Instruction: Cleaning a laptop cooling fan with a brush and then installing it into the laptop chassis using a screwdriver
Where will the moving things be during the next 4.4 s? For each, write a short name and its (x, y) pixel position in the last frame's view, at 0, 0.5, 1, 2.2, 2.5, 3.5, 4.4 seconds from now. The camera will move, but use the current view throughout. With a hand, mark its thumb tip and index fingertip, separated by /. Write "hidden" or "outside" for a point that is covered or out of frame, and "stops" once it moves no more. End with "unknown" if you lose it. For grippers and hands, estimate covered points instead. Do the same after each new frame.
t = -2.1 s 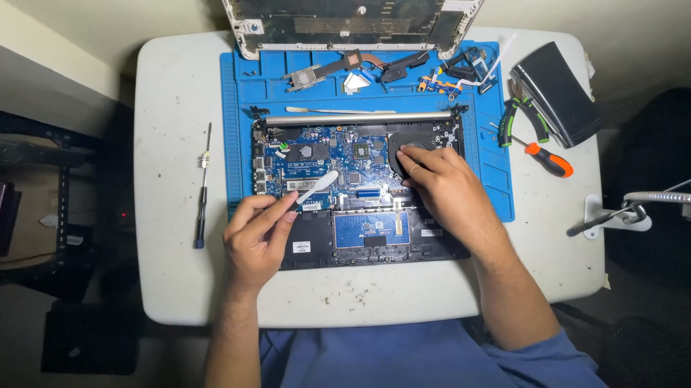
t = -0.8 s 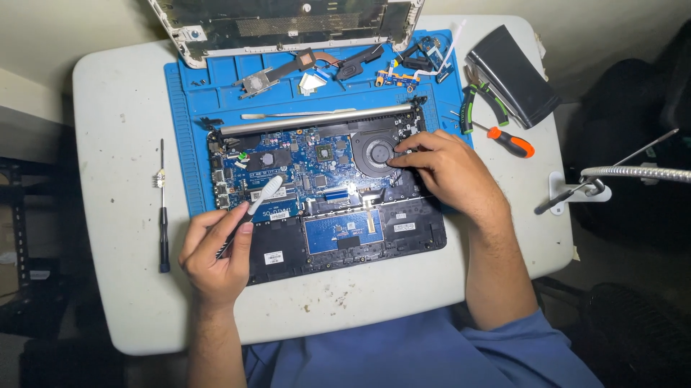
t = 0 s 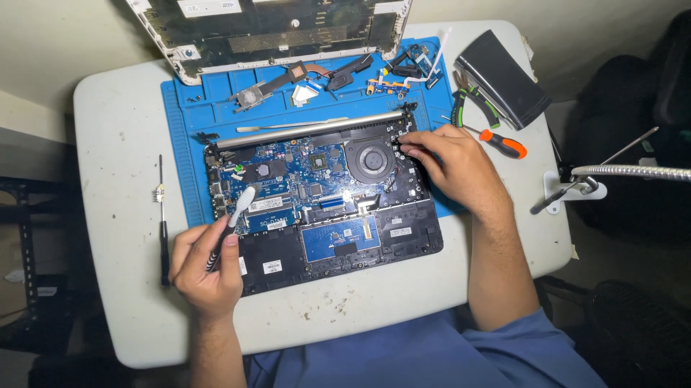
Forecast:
black and white toothbrush: (231, 224) (251, 214) (280, 124) (302, 119) stops
thin dark-blue precision screwdriver: (163, 220) (163, 220) (163, 220) (124, 225) (156, 227) (294, 239) (303, 236)
left hand: (229, 231)/(224, 218) (227, 231)/(238, 214) (264, 131)/(277, 120) (129, 248)/(122, 245) (228, 248)/(224, 240) (286, 246)/(282, 239) (297, 245)/(297, 237)
right hand: (409, 152)/(402, 140) (396, 153)/(389, 145) (397, 147)/(393, 143) (379, 162)/(376, 166) (358, 193)/(361, 188) (327, 229)/(331, 218) (330, 212)/(324, 212)

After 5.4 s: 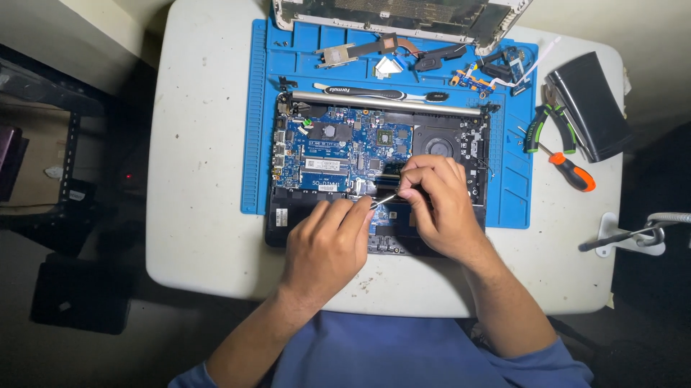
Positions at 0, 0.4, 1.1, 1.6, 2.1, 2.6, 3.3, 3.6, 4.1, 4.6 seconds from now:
thin dark-blue precision screwdriver: (376, 204) (374, 203) (387, 206) (388, 205) (391, 187) (418, 181) (358, 168) (368, 166) (475, 159) (484, 144)
laptop cooling fan: (436, 147) (436, 147) (436, 147) (436, 147) (436, 147) (436, 147) (441, 150) (442, 149) (540, 122) (523, 130)
left hand: (369, 211)/(370, 203) (367, 210)/(367, 203) (362, 217)/(369, 207) (362, 215)/(368, 205) (352, 199)/(380, 187) (397, 199)/(378, 206) (335, 176)/(310, 183) (349, 170)/(321, 173) (483, 149)/(471, 142) (499, 146)/(489, 137)
right hand: (400, 187)/(403, 190) (413, 181)/(414, 189) (460, 173)/(458, 172) (461, 172)/(459, 172) (465, 154)/(460, 156) (483, 146)/(470, 153) (439, 184)/(460, 121) (440, 179)/(465, 122) (589, 136)/(544, 100) (582, 135)/(518, 98)

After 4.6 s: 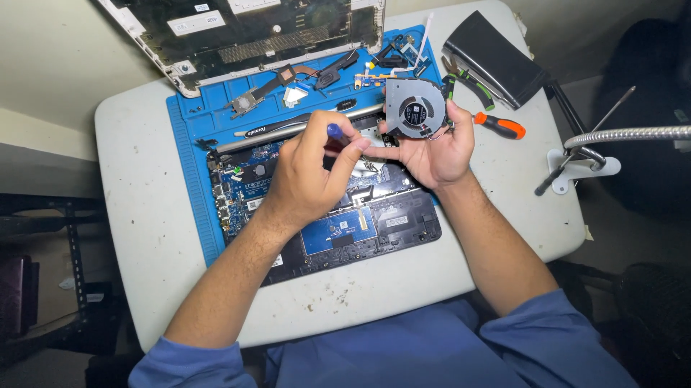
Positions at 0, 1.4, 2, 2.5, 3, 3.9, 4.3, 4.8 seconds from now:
laptop cooling fan: (416, 110) (432, 99) (425, 103) (428, 102) (427, 102) (429, 99) (439, 101) (433, 97)
left hand: (362, 141)/(349, 136) (397, 132)/(398, 144) (377, 126)/(372, 143) (376, 121)/(370, 145) (378, 126)/(379, 137) (401, 134)/(404, 144) (397, 125)/(394, 135) (400, 128)/(398, 139)
right hand: (452, 99)/(391, 86) (458, 99)/(414, 83) (457, 97)/(414, 77) (460, 96)/(414, 77) (459, 97)/(410, 78) (460, 96)/(414, 82) (460, 96)/(409, 78) (459, 96)/(414, 80)

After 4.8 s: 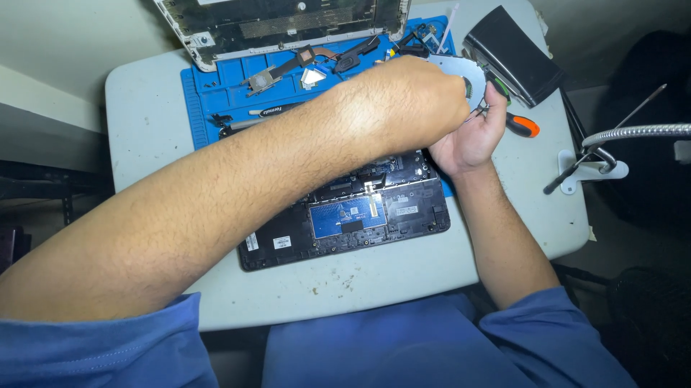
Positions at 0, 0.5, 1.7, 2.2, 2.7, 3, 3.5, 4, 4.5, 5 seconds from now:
thin dark-blue precision screwdriver: hidden hidden hidden (331, 108) (228, 172) (242, 176) (246, 176) stops
laptop cooling fan: (462, 82) (459, 81) (458, 81) (438, 95) (371, 136) (369, 137) (370, 139) (371, 139) (376, 140) (370, 137)
left hand: (423, 113)/(420, 124) (421, 120)/(421, 128) (427, 135)/(425, 131) (313, 104)/(300, 116) (203, 183)/(221, 188) (218, 185)/(235, 188) (223, 185)/(238, 188) stops
right hand: (488, 83)/(443, 64) (489, 82)/(447, 64) (488, 84)/(446, 64) (460, 107)/(436, 70) (371, 164)/(360, 118) (366, 163)/(360, 119) (370, 164)/(357, 121) (369, 164)/(359, 122) (378, 167)/(365, 114) (369, 160)/(354, 113)

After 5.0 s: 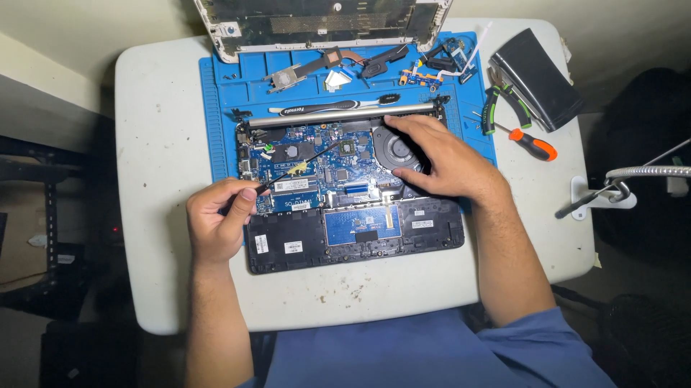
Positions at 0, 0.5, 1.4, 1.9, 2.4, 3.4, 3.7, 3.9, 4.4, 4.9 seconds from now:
thin dark-blue precision screwdriver: (274, 181) (274, 182) (319, 181) (337, 192) stops
left hand: (249, 186)/(262, 192) (249, 186)/(261, 192) (296, 183)/(301, 206) (327, 200)/(322, 198) (328, 199)/(324, 202) (333, 201)/(328, 198) (336, 200)/(329, 199) (336, 201)/(330, 200) (335, 202)/(330, 202) (329, 199)/(326, 202)
right hand: (395, 173)/(386, 123) (434, 151)/(431, 132) (397, 162)/(398, 142) (391, 164)/(383, 168) (378, 171)/(377, 171) (372, 174)/(367, 170) (374, 171)/(368, 168) (377, 172)/(371, 169) (377, 175)/(371, 174) (388, 168)/(387, 174)

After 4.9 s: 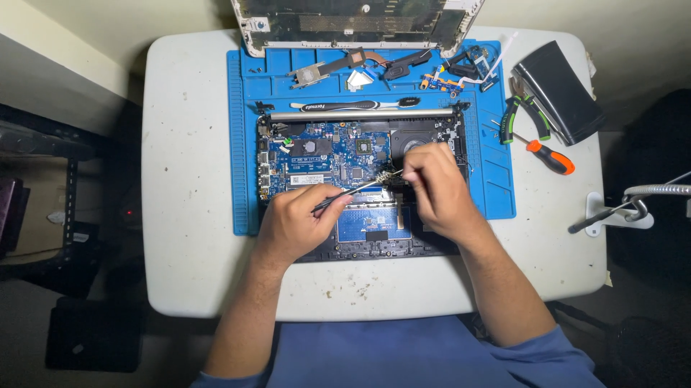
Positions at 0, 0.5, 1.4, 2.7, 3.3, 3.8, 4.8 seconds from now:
thin dark-blue precision screwdriver: (356, 189) (362, 190) (355, 190) (347, 182) (295, 184) (296, 205) (309, 201)
left hand: (346, 196)/(342, 199) (341, 196)/(340, 198) (338, 199)/(338, 195) (334, 187)/(335, 182) (285, 190)/(284, 182) (260, 193)/(279, 199) (270, 182)/(278, 211)
right hand: (406, 170)/(404, 175) (442, 154)/(438, 159) (430, 158)/(426, 162) (416, 159)/(416, 152) (380, 200)/(387, 163) (347, 238)/(345, 187) (350, 241)/(337, 198)

